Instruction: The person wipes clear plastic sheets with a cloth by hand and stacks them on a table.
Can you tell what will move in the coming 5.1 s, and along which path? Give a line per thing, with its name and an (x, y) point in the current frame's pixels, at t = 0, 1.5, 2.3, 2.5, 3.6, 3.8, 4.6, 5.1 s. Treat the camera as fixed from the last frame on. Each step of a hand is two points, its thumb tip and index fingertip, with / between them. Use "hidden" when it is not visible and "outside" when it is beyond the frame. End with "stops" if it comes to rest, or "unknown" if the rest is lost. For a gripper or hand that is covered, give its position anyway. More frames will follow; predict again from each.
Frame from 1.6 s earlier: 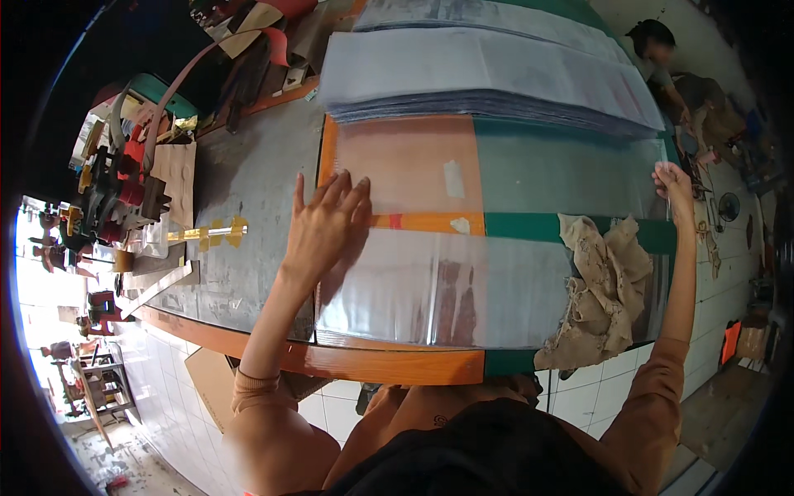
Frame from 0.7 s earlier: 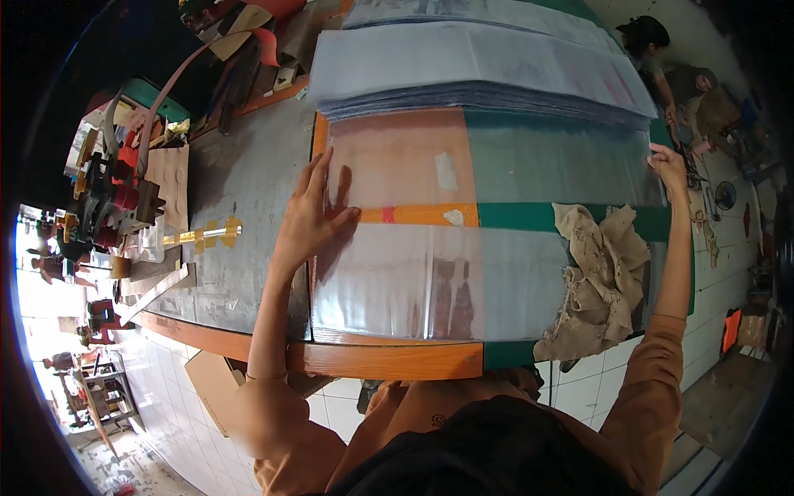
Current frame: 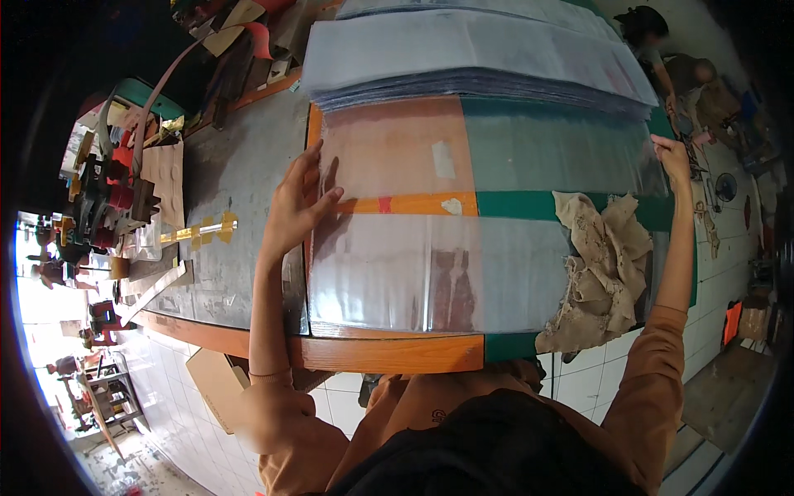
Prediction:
beige wiping cloth: (600, 269) (593, 226) (678, 301) (669, 324) (662, 309) (651, 338) (641, 231) (701, 265)
clear plastic sheet: (486, 274) (486, 274) (486, 274) (494, 280) (493, 287) (500, 292) (488, 278) (493, 279)
left hand: (338, 192)/(320, 147) (361, 291)/(324, 243) (350, 279)/(310, 235) (348, 277)/(328, 237) (349, 346)/(348, 343) (357, 346)/(359, 332) (338, 362)/(335, 342) (340, 349)/(342, 357)
right hand: (654, 143)/(651, 135) (602, 266)/(606, 251) (731, 314)/(723, 297) (704, 307)/(707, 270) (677, 306)/(680, 288) (656, 344)/(652, 326) (644, 239)/(648, 215) (729, 296)/(730, 272)

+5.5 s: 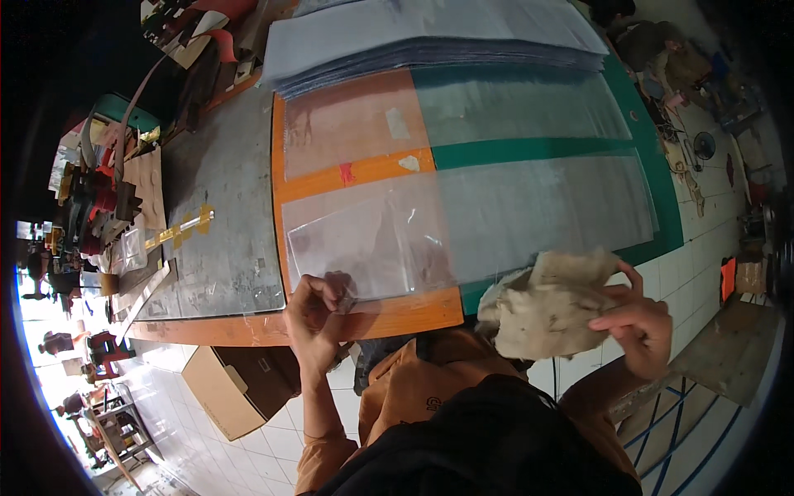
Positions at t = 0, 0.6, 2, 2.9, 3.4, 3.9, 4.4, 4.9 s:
beige wiping cloth: (552, 306) (478, 289) (534, 319) (408, 344) (477, 307) (464, 267) (430, 304) (438, 308)
clear plastic sheet: (462, 236) (462, 226) (462, 226) (458, 232) (463, 233) (511, 256) (493, 234) (502, 220)
left hand: (344, 307)/(334, 302) (421, 268)/(440, 232) (406, 335)/(399, 301) (369, 320)/(356, 316) (393, 314)/(385, 310) (429, 344)/(428, 334) (415, 224)/(407, 216) (484, 177)/(493, 209)
right hand: (616, 327)/(606, 318) (556, 272)/(515, 255) (584, 268)/(571, 283) (414, 363)/(399, 343) (481, 333)/(458, 298) (473, 276)/(467, 242) (438, 312)/(423, 270) (430, 320)/(417, 292)

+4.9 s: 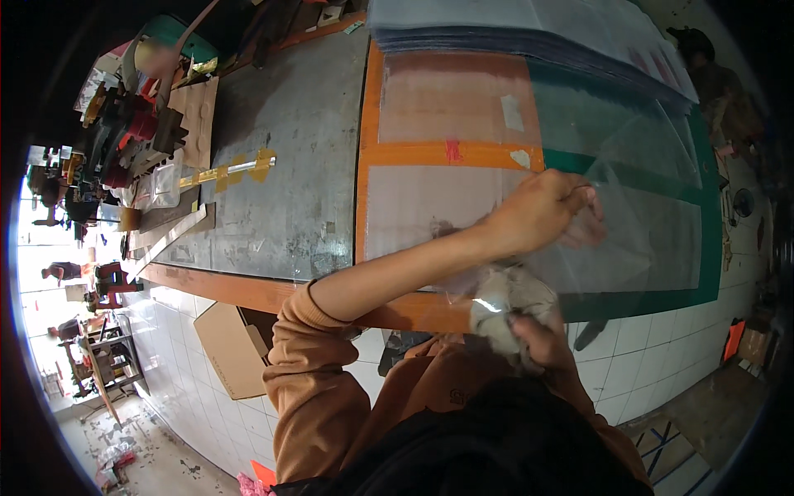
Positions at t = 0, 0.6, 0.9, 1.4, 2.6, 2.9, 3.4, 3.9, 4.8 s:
beige wiping cloth: (511, 310) (482, 316) (462, 316) (494, 284) (621, 262) (614, 263) (617, 274) (540, 242) (599, 319)
clear plastic sheet: (583, 236) (556, 250) (543, 264) (522, 242) (514, 264) (499, 258) (519, 278) (516, 187) (518, 244)
left hand: (593, 194)/(590, 226) (486, 147)/(528, 165) (392, 256)/(430, 238) (409, 309)/(414, 305) (345, 218)/(338, 178) (643, 170)/(635, 163) (701, 234)/(698, 231) (693, 329)/(694, 325) (459, 290)/(460, 237)
right hand: (502, 321)/(493, 289) (490, 329)/(469, 287) (454, 333)/(446, 292) (502, 276)/(503, 240) (646, 225)/(676, 226) (649, 239)/(664, 229) (670, 242)/(664, 228) (563, 287)/(560, 261) (533, 290)/(516, 258)

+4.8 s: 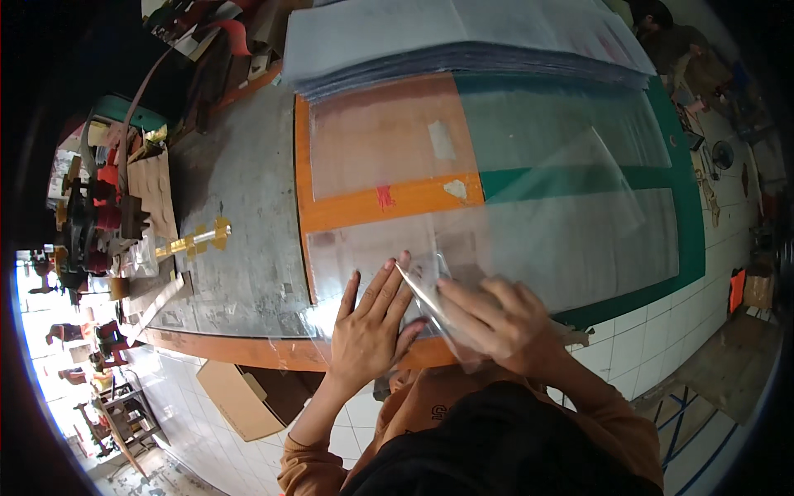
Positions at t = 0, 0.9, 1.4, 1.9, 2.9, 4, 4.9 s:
beige wiping cloth: (564, 336) (513, 254) (460, 299) (637, 253) (665, 322) (589, 367) (544, 316)
clear plastic sheet: (471, 273) (485, 261) (489, 272) (495, 274) (494, 272) (490, 276) (509, 298)
left hand: (421, 324)/(413, 274) (418, 322)/(421, 271) (416, 320)/(407, 260) (402, 341)/(398, 279) (392, 329)/(373, 257) (480, 344)/(488, 320) (501, 371)/(497, 365)
right hand: (493, 316)/(468, 290) (520, 271)/(518, 239) (484, 300)/(479, 283) (644, 210)/(659, 198) (649, 308)/(650, 290) (580, 375)/(582, 348) (575, 294)/(540, 273)

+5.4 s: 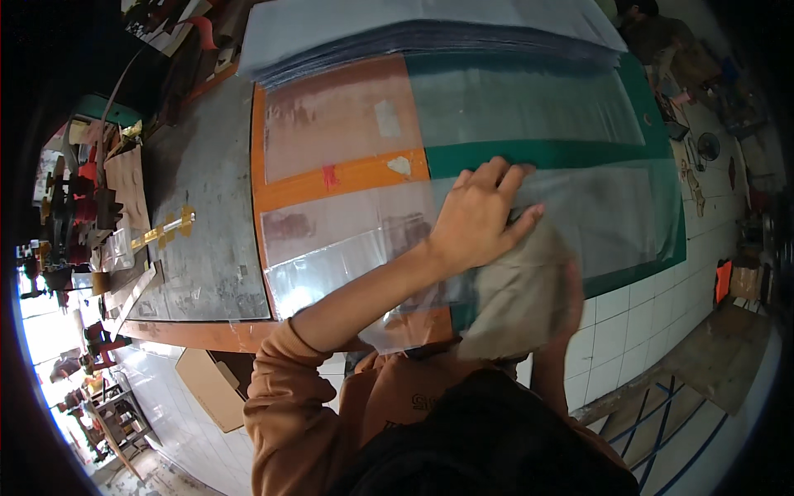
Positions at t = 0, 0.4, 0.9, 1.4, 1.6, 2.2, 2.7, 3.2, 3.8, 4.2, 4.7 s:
beige wiping cloth: (519, 291) (593, 270) (492, 305) (565, 342) (611, 278) (659, 211) (643, 157) (632, 173) (547, 209) (661, 211) (638, 231)
clear plastic sheet: (471, 267) (475, 261) (476, 252) (421, 247) (420, 256) (443, 138) (439, 108) (444, 98) stops
left hand: (537, 211)/(531, 176) (539, 198)/(529, 181) (576, 164)/(568, 163) (486, 202)/(487, 157) (357, 286)/(365, 205) (237, 149)/(229, 132) (267, 147)/(250, 119) (286, 260)/(267, 214) (330, 328)/(321, 287) (339, 321)/(307, 269) (319, 252)/(298, 211)
right hand: (584, 280)/(562, 250) (641, 257)/(623, 230) (514, 294)/(503, 275) (589, 294)/(556, 319) (612, 234)/(623, 218) (647, 136)/(652, 144) (629, 106)/(636, 123) (630, 125)/(611, 106) (549, 233)/(544, 212) (676, 187)/(672, 191) (636, 200)/(626, 154)

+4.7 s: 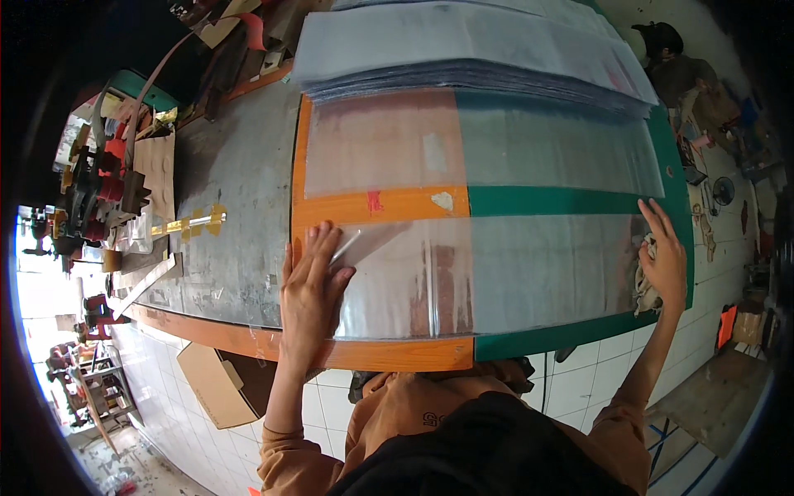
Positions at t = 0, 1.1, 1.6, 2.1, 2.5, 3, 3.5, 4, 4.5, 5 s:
beige wiping cloth: (648, 275) (659, 337) (520, 228) (675, 212) (503, 408) (459, 348) (445, 351) (455, 351) (479, 332) (431, 365)
clear plastic sheet: (486, 275) (492, 276) (486, 275) (485, 283) (487, 287) (498, 293) (494, 303) (496, 298) (508, 293) (524, 288)
left hand: (347, 272)/(333, 230) (349, 344)/(352, 337) (335, 344)/(335, 340) (342, 345)/(343, 343) (358, 355)/(351, 354) (425, 375)/(406, 385) (404, 350)/(388, 313) (486, 271)/(491, 274) (480, 261)/(496, 276) (513, 267)/(521, 295)
right hand: (648, 245)/(643, 201) (681, 306)/(681, 288) (520, 261)/(512, 238) (674, 228)/(680, 218) (523, 394)/(500, 388) (471, 336)/(447, 315) (457, 327)/(435, 295) (464, 316)/(446, 302) (466, 318)/(464, 299) (425, 365)/(423, 342)

